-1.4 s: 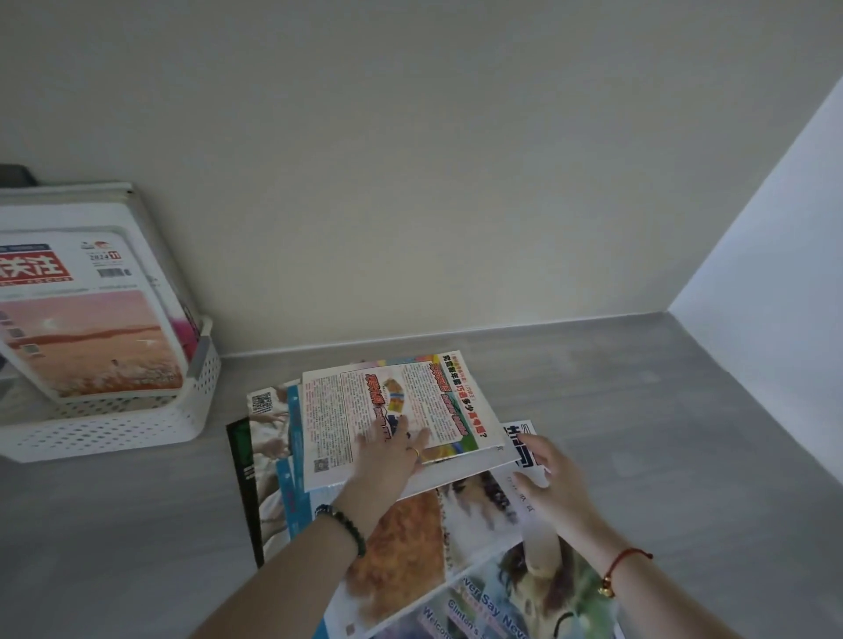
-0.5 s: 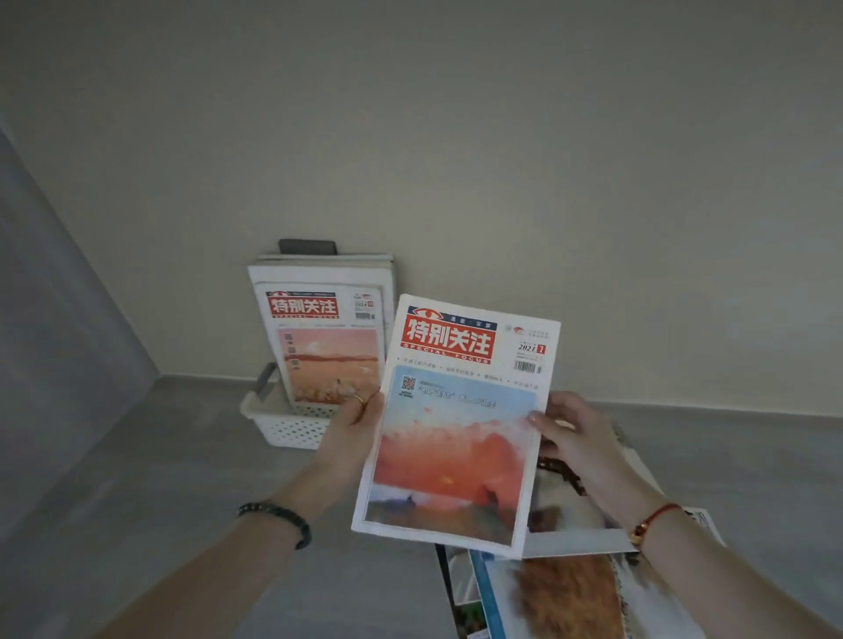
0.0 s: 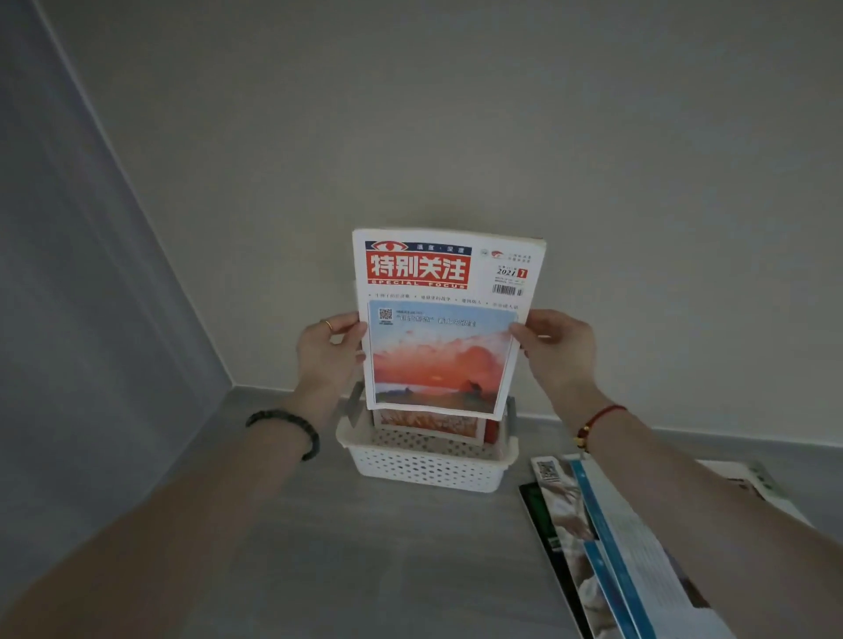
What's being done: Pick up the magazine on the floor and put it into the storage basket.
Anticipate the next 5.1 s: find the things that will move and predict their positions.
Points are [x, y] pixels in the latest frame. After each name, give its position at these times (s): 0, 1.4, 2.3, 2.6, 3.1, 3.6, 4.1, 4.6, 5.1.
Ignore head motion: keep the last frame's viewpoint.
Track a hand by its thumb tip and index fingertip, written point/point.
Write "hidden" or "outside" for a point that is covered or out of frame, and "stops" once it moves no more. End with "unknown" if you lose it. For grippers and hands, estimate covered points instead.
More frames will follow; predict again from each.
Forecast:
Special Focus magazine with red and blue sunset cover: [443, 324] [428, 366] [427, 366] [427, 366] [427, 366] [427, 366] [427, 366] hidden hidden
white magazine with red calligraphy and green landscape: [630, 527] [630, 527] [638, 514] [618, 504] [637, 470] [552, 449] [452, 280] [452, 366] [442, 361]
left hand: [362, 322]/[365, 316] [390, 354]/[384, 342] outside/[708, 555] [753, 627]/[736, 569] [736, 502]/[732, 476] [584, 453]/[613, 436] [350, 312]/[364, 312] [365, 359]/[361, 353] [371, 348]/[375, 350]
right hand: [512, 325]/[511, 315] [481, 367]/[499, 348] outside outside outside [690, 444]/[648, 471] [526, 297]/[529, 299] [498, 361]/[507, 358] [498, 366]/[515, 338]

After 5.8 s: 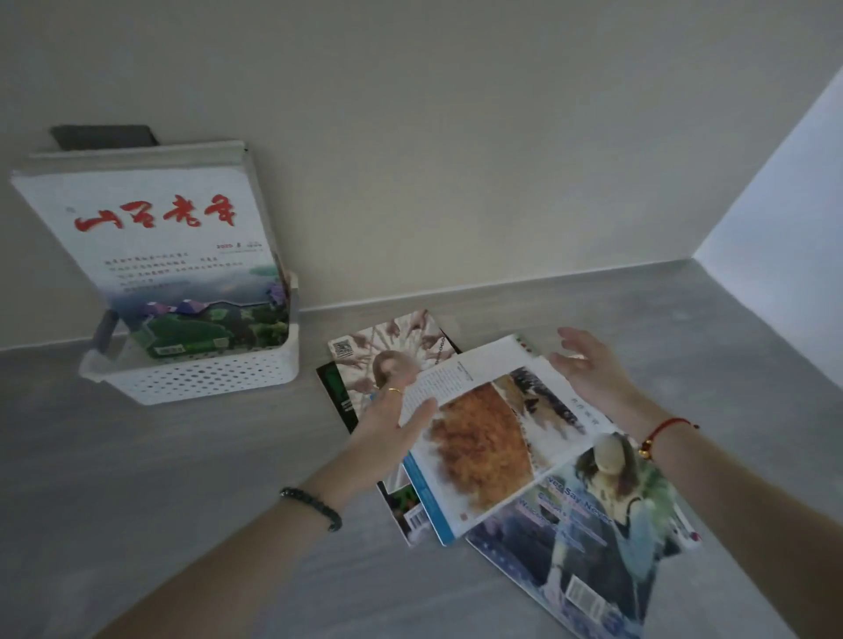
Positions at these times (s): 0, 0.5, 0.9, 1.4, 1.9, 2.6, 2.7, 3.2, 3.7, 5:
white magazine with red calligraphy and brown landscape: [494, 435] [461, 426] [456, 402] [415, 339] [188, 197] [207, 273] [206, 272] [190, 268] [156, 189] [156, 189]
small magazine with girl surrounded by hands: [389, 362] [389, 362] [389, 362] [389, 362] [389, 362] [389, 362] [389, 362] [389, 362] [389, 362] [405, 375]
left hand: [438, 396]/[424, 359] [559, 486]/[539, 427] [510, 409]/[513, 388] [327, 307]/[343, 296] [9, 194]/[19, 186] [98, 274]/[81, 258] [99, 257]/[99, 242] [100, 286]/[99, 287] [362, 386]/[339, 365] [436, 346]/[413, 351]
right hand: [549, 350]/[557, 327] [602, 442]/[600, 410] [622, 379]/[615, 360] [481, 325]/[466, 307] [263, 188]/[261, 185] [246, 243]/[273, 228] [227, 244]/[263, 215] [290, 262]/[314, 218] [520, 349]/[532, 314] [450, 442]/[437, 401]

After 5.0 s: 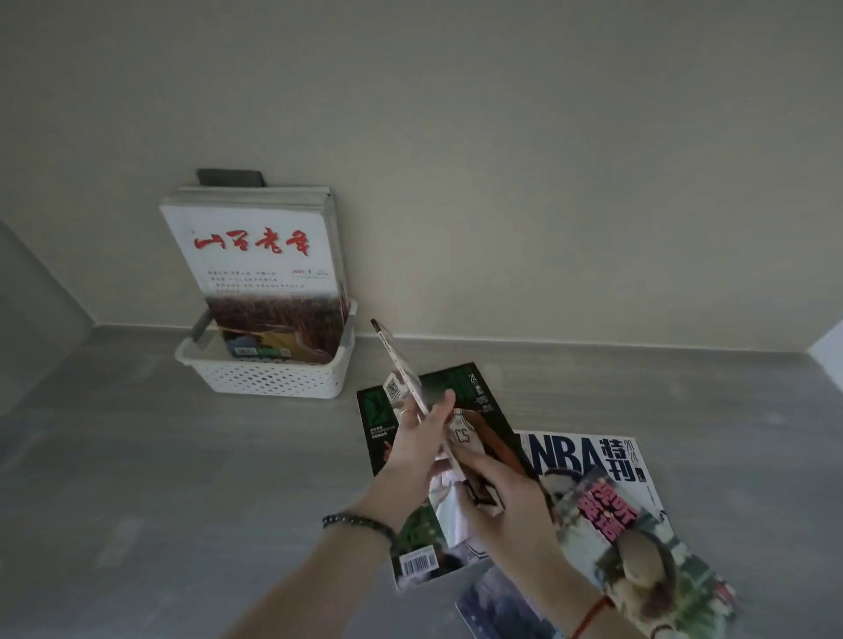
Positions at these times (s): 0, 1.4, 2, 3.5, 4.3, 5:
small magazine with girl surrounded by hands: [424, 415] [274, 302] [263, 295] [235, 313] stops
dark NBA magazine with blue and green cover: [441, 474] [441, 474] [441, 474] [445, 470] [375, 444] [284, 265]
left hand: [455, 394]/[438, 394] [215, 301]/[202, 296] [222, 267]/[215, 264] [412, 483]/[388, 459] [314, 428]/[324, 420] [189, 248]/[193, 242]
right hand: [446, 493]/[440, 448] [300, 291]/[299, 291] [278, 275]/[331, 244] [511, 505]/[515, 491] [410, 407]/[418, 398] [308, 258]/[299, 250]

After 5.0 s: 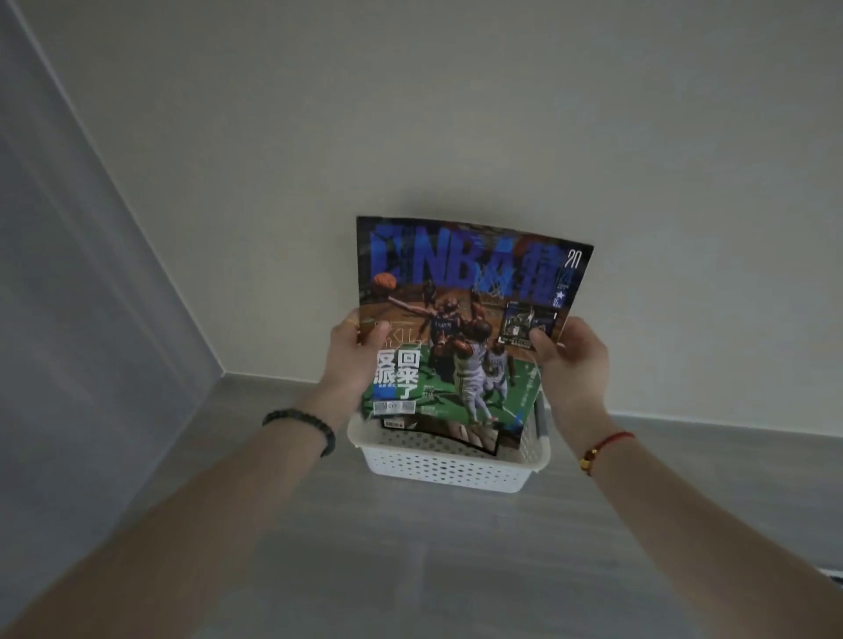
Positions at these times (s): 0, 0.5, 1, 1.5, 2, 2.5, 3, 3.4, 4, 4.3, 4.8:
dark NBA magazine with blue and green cover: [464, 329] [477, 335] [456, 360] [452, 360] [455, 355] [441, 350] stops
English magazine with woman and pink title: outside outside outside outside outside outside outside outside outside [600, 482] [446, 341]
left hand: [391, 317]/[393, 310] [391, 340]/[389, 327] [404, 317]/[372, 291] [413, 302]/[393, 302] [399, 303]/[378, 289] [539, 514]/[502, 469] outside outside outside [418, 452]/[426, 453] [375, 358]/[374, 355]
right hand: [533, 335]/[535, 329] [539, 353]/[542, 344] [502, 331]/[552, 303] [492, 325]/[513, 301] [499, 321]/[539, 297] outside outside outside outside [628, 457]/[642, 467] [513, 359]/[517, 353]

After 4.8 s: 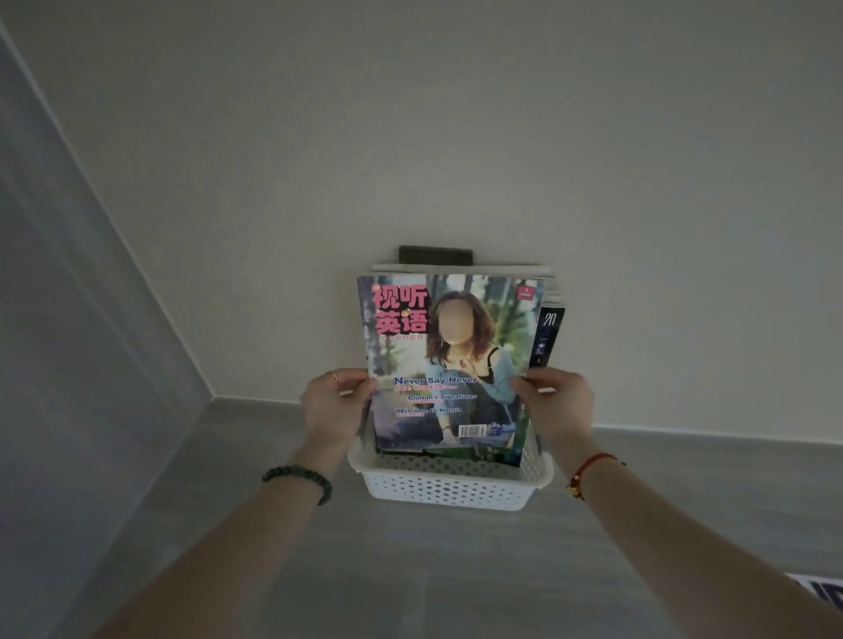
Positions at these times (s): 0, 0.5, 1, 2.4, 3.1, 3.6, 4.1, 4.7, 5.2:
English magazine with woman and pink title: [448, 362] [451, 385] [477, 419] [477, 419] [477, 419] hidden hidden hidden hidden
white NBA magazine with large number 3: [819, 590] [819, 590] [819, 590] [736, 540] [456, 308] [449, 383] [456, 393] stops
left hand: [373, 379]/[372, 376] [386, 402]/[370, 398] [525, 492]/[517, 489] [825, 630]/[832, 565] [381, 344]/[386, 330] [379, 392]/[374, 382] [409, 299]/[386, 290] [388, 267]/[396, 274] [422, 350]/[398, 335]
right hand: [513, 377]/[516, 371] [512, 404]/[515, 404] [722, 529]/[720, 521] outside [565, 339]/[576, 345] [526, 396]/[529, 403] [502, 330]/[550, 286] [516, 269]/[524, 276] [490, 373]/[503, 341]

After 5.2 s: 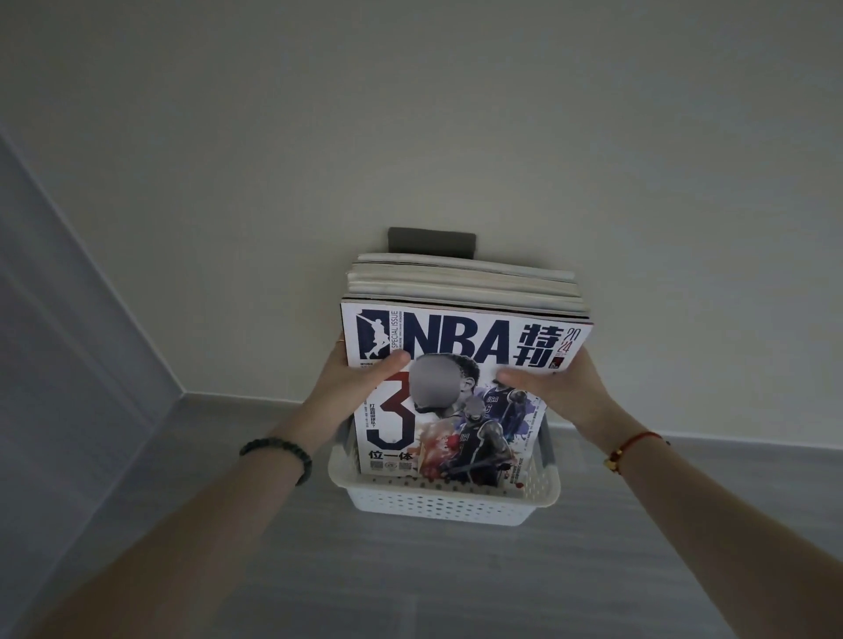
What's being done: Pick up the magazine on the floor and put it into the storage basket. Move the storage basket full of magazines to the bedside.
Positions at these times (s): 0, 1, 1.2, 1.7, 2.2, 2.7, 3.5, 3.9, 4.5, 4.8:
white NBA magazine with large number 3: [454, 395] [454, 391] [446, 418] [293, 620] outside outside outside outside outside outside
white perforated storage basket: [444, 497] [452, 502] [455, 538] outside outside outside outside outside hidden hidden
stack of magazines with orange field front cover: [464, 273] [460, 270] [446, 291] [225, 440] outside outside outside outside hidden hidden
left hand: [413, 353]/[387, 332] [352, 470]/[363, 449] [346, 537]/[345, 496] outside outside outside outside unknown
right hand: [492, 379]/[507, 341] [489, 400]/[501, 357] [485, 427]/[492, 379] [340, 622]/[344, 514] outside outside outside outside outside outside

